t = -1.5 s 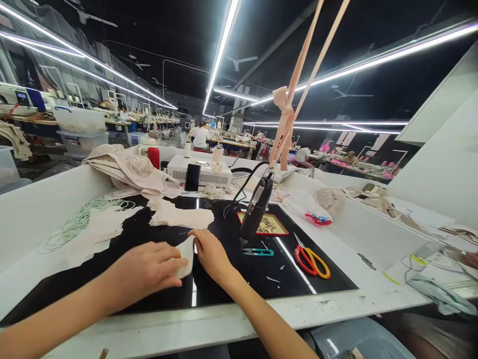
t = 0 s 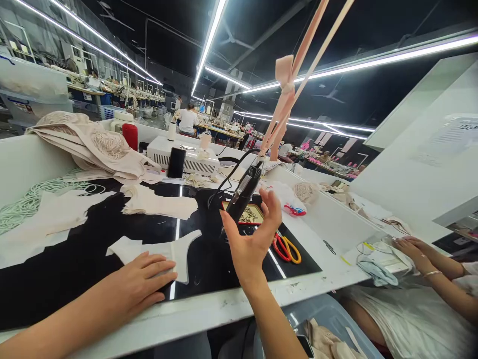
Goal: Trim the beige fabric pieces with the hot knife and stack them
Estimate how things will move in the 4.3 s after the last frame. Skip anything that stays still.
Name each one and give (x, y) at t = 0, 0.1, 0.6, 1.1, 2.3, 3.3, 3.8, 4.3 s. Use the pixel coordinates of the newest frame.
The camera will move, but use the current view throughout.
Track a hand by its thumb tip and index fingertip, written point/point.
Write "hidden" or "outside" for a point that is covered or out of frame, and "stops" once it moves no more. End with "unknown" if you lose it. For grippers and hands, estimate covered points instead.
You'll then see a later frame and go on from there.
black hot knife: (243, 193) (243, 193) (233, 204) (235, 217) (223, 223) (220, 223) stops
pale beige fabric piece: (158, 254) (158, 254) (158, 254) (158, 254) (156, 253) (152, 252) (150, 252) (147, 252)
left hand: (166, 291)/(180, 278) (166, 293)/(182, 279) (176, 288)/(180, 280) (187, 284)/(181, 294) (188, 279)/(186, 277) (190, 279)/(190, 284) (181, 282)/(187, 290) (183, 284)/(186, 290)
right hand: (225, 210)/(266, 190) (223, 205)/(266, 186) (216, 207)/(230, 195) (211, 226)/(230, 210) (206, 228)/(229, 208) (207, 229)/(227, 215) stops

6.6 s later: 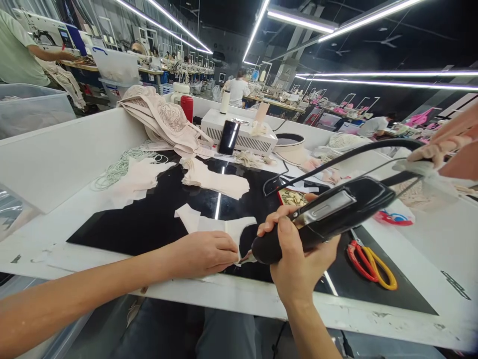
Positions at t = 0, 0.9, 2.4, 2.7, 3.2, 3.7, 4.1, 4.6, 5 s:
black hot knife: (323, 216) (344, 203) (331, 193) (327, 192) (327, 192) (327, 193) (331, 191) (329, 192) (325, 191)
pale beige fabric piece: (215, 227) (213, 240) (206, 246) (205, 246) (206, 247) (204, 244) stops
left hand: (234, 263)/(240, 265) (223, 280)/(231, 278) (242, 247)/(246, 241) (241, 247)/(246, 241) (241, 246)/(246, 241) stops
right hand: (275, 212)/(308, 198) (305, 196)/(333, 196) (294, 188)/(319, 187) (293, 187)/(319, 185) (294, 188)/(317, 185) (292, 188)/(316, 186) (295, 185)/(317, 186) (293, 186)/(318, 186) (290, 187)/(314, 187)

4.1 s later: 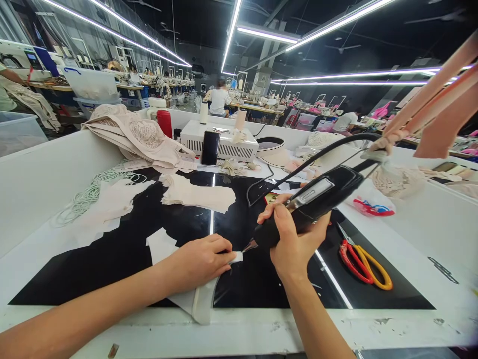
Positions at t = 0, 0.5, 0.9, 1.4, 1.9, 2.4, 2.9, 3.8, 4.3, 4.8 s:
black hot knife: (310, 204) (308, 205) (303, 205) (310, 209) (308, 211) (306, 213) (306, 211) (296, 203) (303, 207) (291, 211)
left hand: (228, 265)/(235, 258) (229, 265)/(236, 258) (229, 265)/(236, 258) (228, 265)/(236, 257) (226, 257)/(234, 256) (217, 258)/(228, 261) (212, 261)/(224, 264) (212, 261)/(222, 265) (211, 260)/(222, 266) (212, 263)/(225, 262)
right hand: (273, 201)/(296, 199) (271, 202)/(296, 199) (268, 203)/(293, 200) (274, 206)/(297, 200) (270, 209)/(294, 202) (270, 210)/(296, 203) (269, 210)/(293, 203) (260, 202)/(291, 190) (266, 205)/(297, 192) (255, 210)/(282, 201)

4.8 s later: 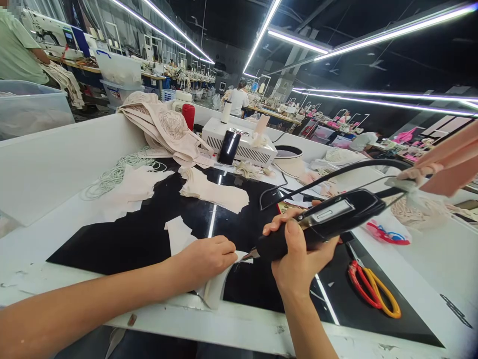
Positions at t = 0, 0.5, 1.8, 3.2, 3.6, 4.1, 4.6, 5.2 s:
black hot knife: (323, 220) (334, 225) (346, 242) (343, 232) (336, 230) (324, 221) (328, 234) (320, 225)
pale beige fabric piece: (204, 261) (203, 261) (212, 244) (217, 251) (216, 249) (215, 245) (218, 253) (217, 251)
left hand: (223, 258)/(235, 259) (222, 256)/(232, 261) (212, 252)/(229, 261) (238, 324)/(245, 276) (238, 324)/(246, 277) (234, 322)/(244, 278) (225, 330)/(242, 285) (227, 332)/(241, 286)
right hand: (284, 214)/(312, 210) (296, 215)/(326, 213) (300, 234)/(328, 231) (296, 224)/(329, 216) (293, 222)/(320, 223) (284, 214)/(310, 211) (282, 227)/(311, 224) (281, 218)/(306, 214)

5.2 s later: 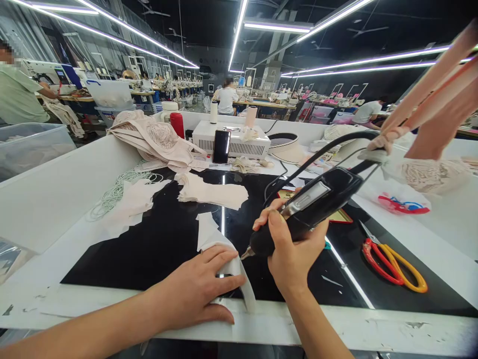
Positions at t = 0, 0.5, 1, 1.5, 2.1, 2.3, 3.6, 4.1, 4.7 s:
black hot knife: (308, 208) (300, 204) (308, 213) (333, 219) (382, 236) (383, 233) (381, 238) (384, 241) (397, 239)
pale beige fabric piece: (220, 251) (219, 250) (219, 247) (230, 260) (243, 276) (244, 276) (239, 275) (236, 271) (234, 271)
left hand: (238, 330)/(247, 283) (235, 328)/(247, 281) (227, 303)/(249, 271) unknown
right hand: (269, 208)/(294, 200) (265, 203)/(288, 197) (275, 210)/(293, 199) (299, 229)/(317, 214) (328, 234)/(346, 227) (333, 229)/(351, 227) (323, 234)/(348, 229) (321, 239)/(347, 236) (333, 235)/(354, 231)

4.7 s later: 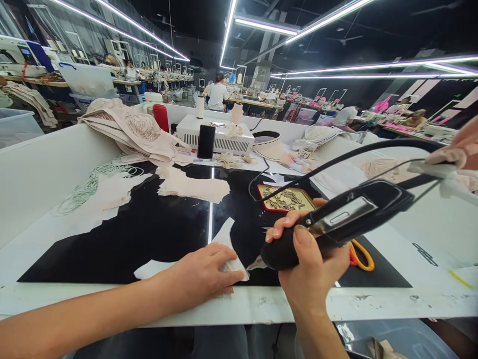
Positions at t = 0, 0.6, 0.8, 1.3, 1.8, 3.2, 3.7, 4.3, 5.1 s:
black hot knife: (336, 221) (312, 213) (313, 209) (300, 207) (298, 207) (284, 196) (279, 189) (269, 186) (313, 214)
pale beige fabric piece: (211, 261) (209, 261) (209, 261) (209, 262) (204, 274) (201, 279) (202, 279) (203, 279) (201, 273)
left hand: (231, 289)/(243, 277) (231, 291)/(243, 276) (229, 292)/(243, 276) (228, 289)/(238, 266) (224, 269)/(222, 258) (220, 274)/(231, 258) (220, 275)/(231, 258) (220, 275)/(230, 259) (233, 262)/(238, 264)
right hand: (288, 221)/(307, 217) (274, 213)/(290, 212) (274, 210)/(292, 208) (265, 207)/(284, 199) (262, 209)/(282, 199) (252, 197)/(267, 192) (249, 190)/(264, 190) (244, 185)/(260, 179) (276, 213)/(291, 209)

